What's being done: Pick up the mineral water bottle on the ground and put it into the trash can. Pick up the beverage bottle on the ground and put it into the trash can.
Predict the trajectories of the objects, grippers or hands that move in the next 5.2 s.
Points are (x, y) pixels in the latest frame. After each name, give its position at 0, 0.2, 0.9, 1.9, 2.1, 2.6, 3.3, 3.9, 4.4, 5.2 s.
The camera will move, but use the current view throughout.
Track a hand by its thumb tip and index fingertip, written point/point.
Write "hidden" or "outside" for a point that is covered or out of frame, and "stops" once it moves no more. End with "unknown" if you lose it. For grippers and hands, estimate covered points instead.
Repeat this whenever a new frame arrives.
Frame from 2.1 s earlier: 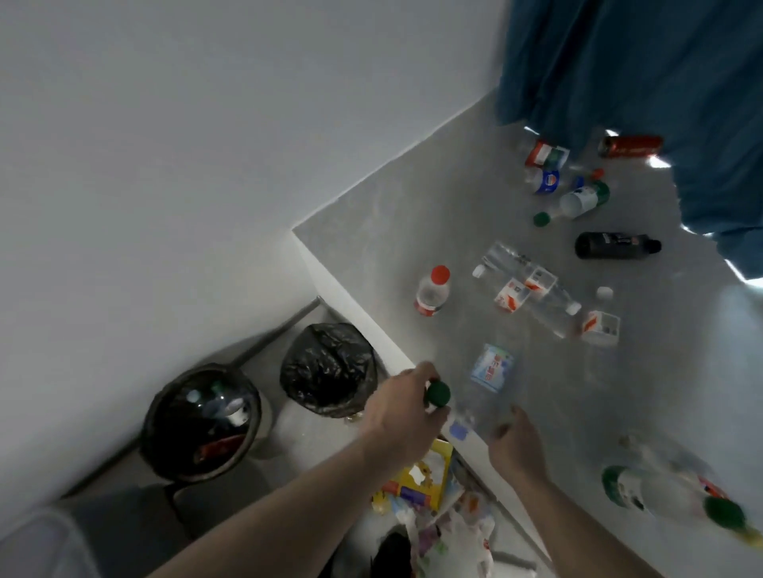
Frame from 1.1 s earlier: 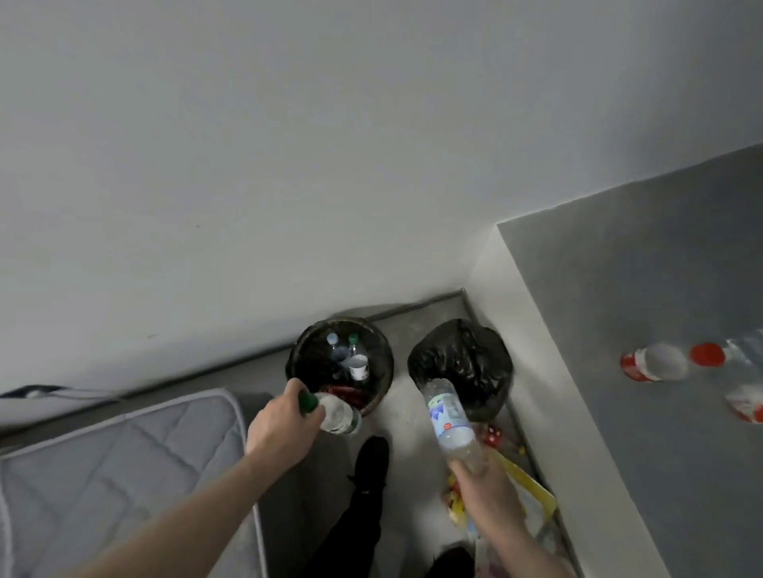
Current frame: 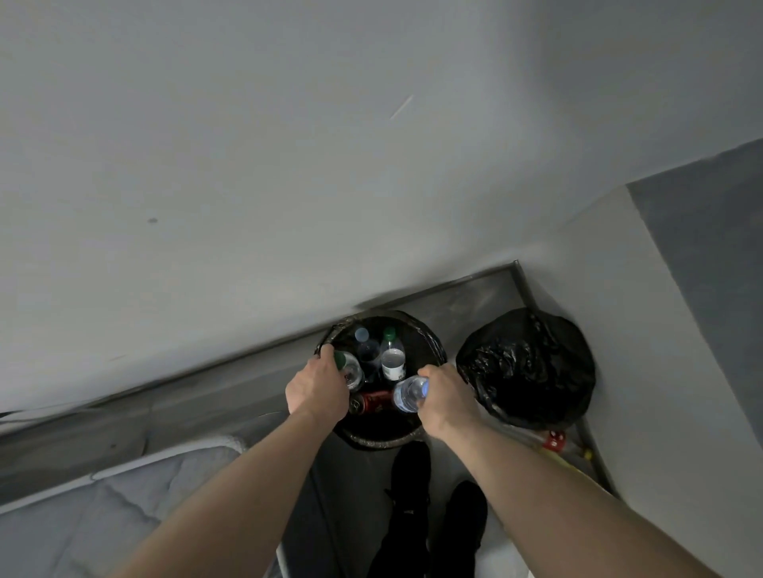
green-capped water bottle: (348, 369) (345, 363) (368, 355) stops
blue-capped water bottle: (411, 393) (411, 395) (404, 362) stops
left hand: (337, 373)/(330, 359) (333, 367)/(325, 338) (335, 371)/(332, 324) outside outside unknown
right hand: (424, 401)/(420, 371) (424, 395)/(420, 369) (420, 394)/(413, 355) outside outside unknown

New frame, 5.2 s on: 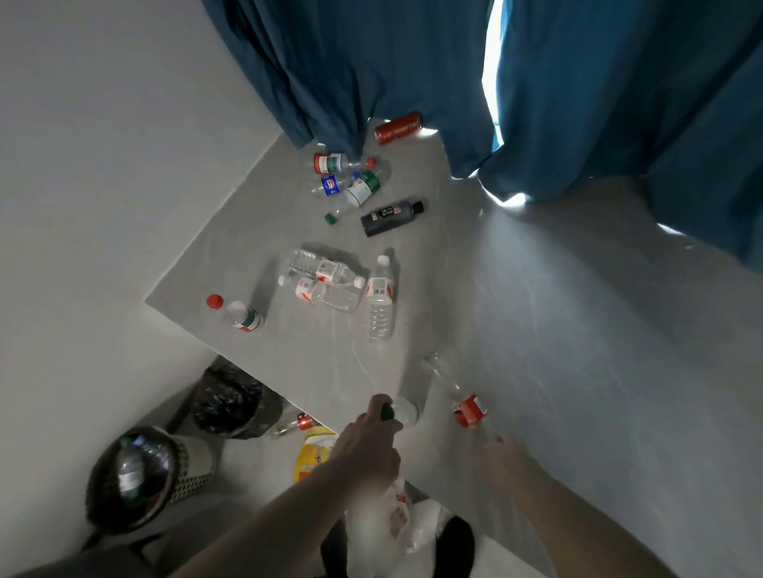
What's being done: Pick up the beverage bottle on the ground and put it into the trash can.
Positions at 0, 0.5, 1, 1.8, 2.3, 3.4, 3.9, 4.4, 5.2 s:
green-capped water bottle: (402, 412) (380, 482) (267, 504) outside outside outside outside outside (88, 509)
yellow-capped bottle with red label: (465, 405) (521, 526) (394, 517) outside outside outside outside outside (97, 476)
left hand: (396, 448)/(398, 424) (361, 559)/(366, 511) outside/(223, 568) outside outside outside outside outside (41, 518)/(48, 507)
right hand: (464, 443)/(482, 445) outside/(551, 561) (387, 557)/(393, 554) outside outside outside outside outside (75, 477)/(88, 466)

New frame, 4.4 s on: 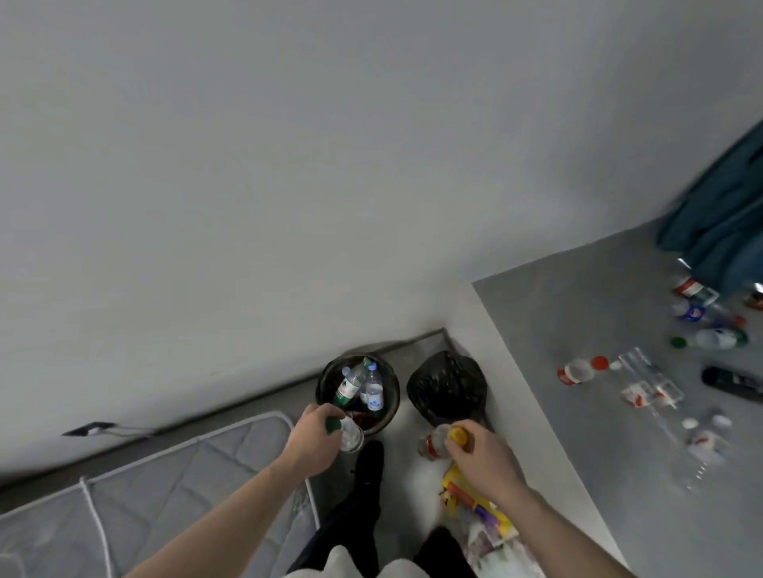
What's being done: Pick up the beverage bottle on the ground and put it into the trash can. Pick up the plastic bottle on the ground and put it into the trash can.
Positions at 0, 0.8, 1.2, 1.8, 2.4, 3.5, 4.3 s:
green-capped water bottle: (347, 434) (350, 398) (345, 398) (363, 381) (366, 391) hidden hidden
yellow-capped bottle with red label: (439, 442) (380, 398) (375, 407) (382, 391) stops
left hand: (335, 432)/(344, 419) (346, 399)/(349, 393) (342, 400)/(345, 392) (362, 375)/(363, 369) (374, 375)/(375, 358) (409, 384)/(417, 341) outside/(719, 542)
right hand: (446, 440)/(448, 431) (383, 390)/(386, 385) (377, 394)/(380, 393) (394, 393)/(398, 386) (405, 407)/(411, 394) (516, 475)/(537, 442) outside

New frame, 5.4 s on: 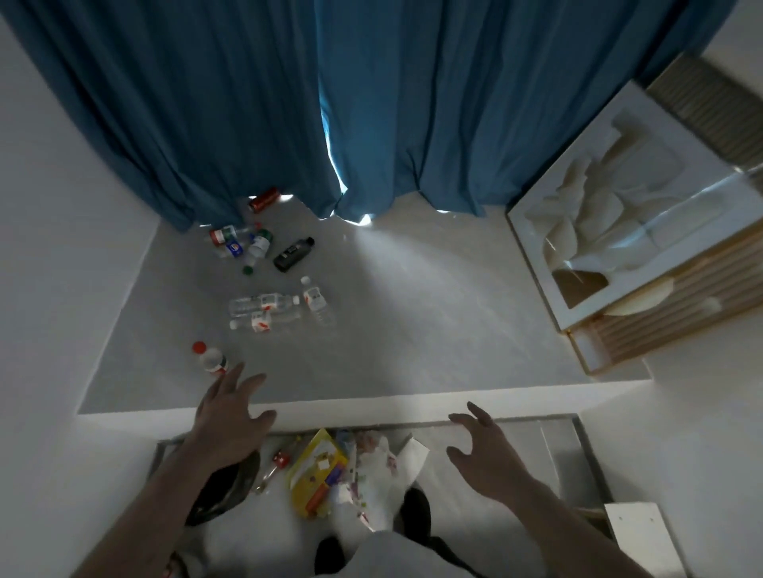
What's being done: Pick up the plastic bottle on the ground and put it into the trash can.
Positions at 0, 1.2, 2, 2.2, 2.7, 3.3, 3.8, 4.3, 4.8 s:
red-capped water bottle: (211, 359) (211, 359) (217, 358) (233, 357) (295, 405) (282, 507) outside outside outside
white-capped bottle with red and white label: (316, 300) (316, 300) (316, 300) (322, 314) (368, 352) (350, 351) (253, 425) (213, 404) (109, 498)
left hand: (271, 410)/(262, 372) (204, 347)/(205, 330) (209, 345)/(215, 340) (219, 344)/(223, 337) (283, 402)/(279, 385) (269, 522)/(261, 496) outside outside outside
right hand: (450, 448)/(451, 415) (306, 335)/(316, 308) (315, 343)/(321, 334) (318, 354)/(322, 348) (402, 400)/(401, 395) (392, 411)/(409, 390) (315, 502)/(321, 449) (249, 493)/(224, 437) (150, 559)/(112, 520)

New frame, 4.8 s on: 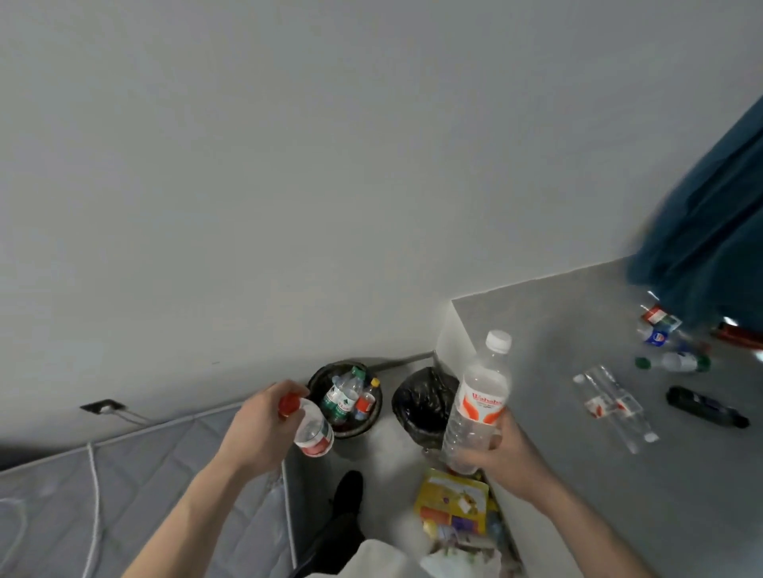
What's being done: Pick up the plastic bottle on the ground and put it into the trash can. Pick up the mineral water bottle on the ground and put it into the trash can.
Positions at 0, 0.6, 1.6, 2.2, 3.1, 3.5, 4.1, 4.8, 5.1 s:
red-capped water bottle: (309, 427) (285, 374) (320, 371) (329, 381) stops
white-capped bottle with red and white label: (478, 403) (395, 319) (374, 351) (359, 390) (342, 396) (350, 398) (356, 394) stops
left hand: (297, 414)/(307, 396) (278, 370)/(288, 363) (321, 358)/(325, 352) (335, 374)/(334, 367) (321, 391)/(319, 374) (319, 395)/(320, 379) (317, 396)/(319, 382) (339, 388)/(349, 368) (385, 417)/(402, 399)
right hand: (454, 463)/(466, 414) (385, 362)/(408, 352) (361, 380)/(380, 366) (353, 413)/(361, 394) (341, 414)/(351, 397) (340, 416)/(358, 398) (346, 396)/(368, 396) (383, 428)/(401, 408) (430, 473)/(456, 452)

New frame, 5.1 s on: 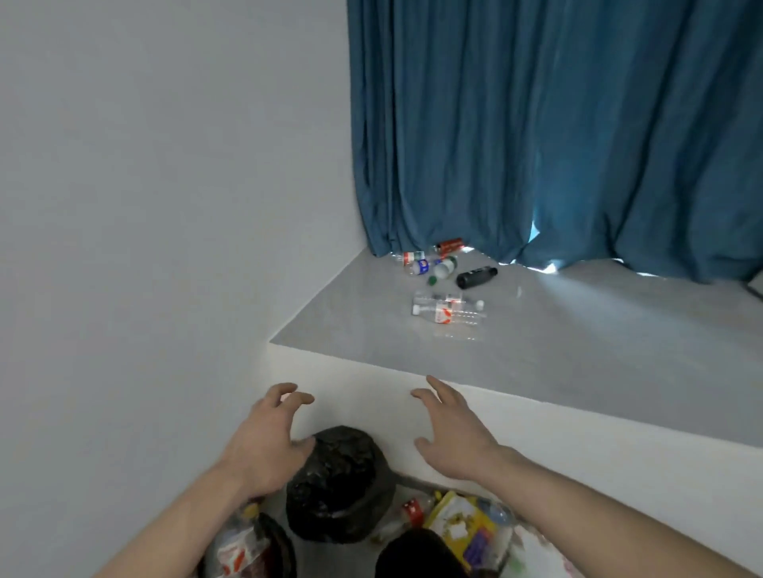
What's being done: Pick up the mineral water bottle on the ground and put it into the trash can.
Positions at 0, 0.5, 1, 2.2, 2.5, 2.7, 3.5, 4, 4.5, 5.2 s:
white-capped bottle with red and white label: (447, 316) (447, 316) (447, 316) (447, 316) (447, 316) (447, 316) (447, 316) (467, 320) (534, 315) (640, 282)
white-capped bottle with red and white label: (449, 301) (449, 301) (449, 301) (449, 301) (449, 301) (449, 301) (449, 301) (454, 307) (571, 319) (687, 285)
left hand: (311, 437)/(312, 395) (366, 342)/(369, 316) (370, 241)/(361, 216) (533, 167)/(506, 152) (527, 180)/(499, 167) (525, 195)/(495, 184) (479, 292)/(470, 292) (460, 314)/(461, 312) (543, 326)/(553, 320) (643, 252)/(636, 258)
right hand: (416, 436)/(414, 386) (446, 351)/(449, 322) (535, 244)/(532, 221) (680, 175)/(658, 161) (649, 189)/(630, 175) (633, 188)/(610, 178) (511, 277)/(489, 272) (498, 319)/(489, 323) (613, 335)/(603, 340) (708, 278)/(703, 280)

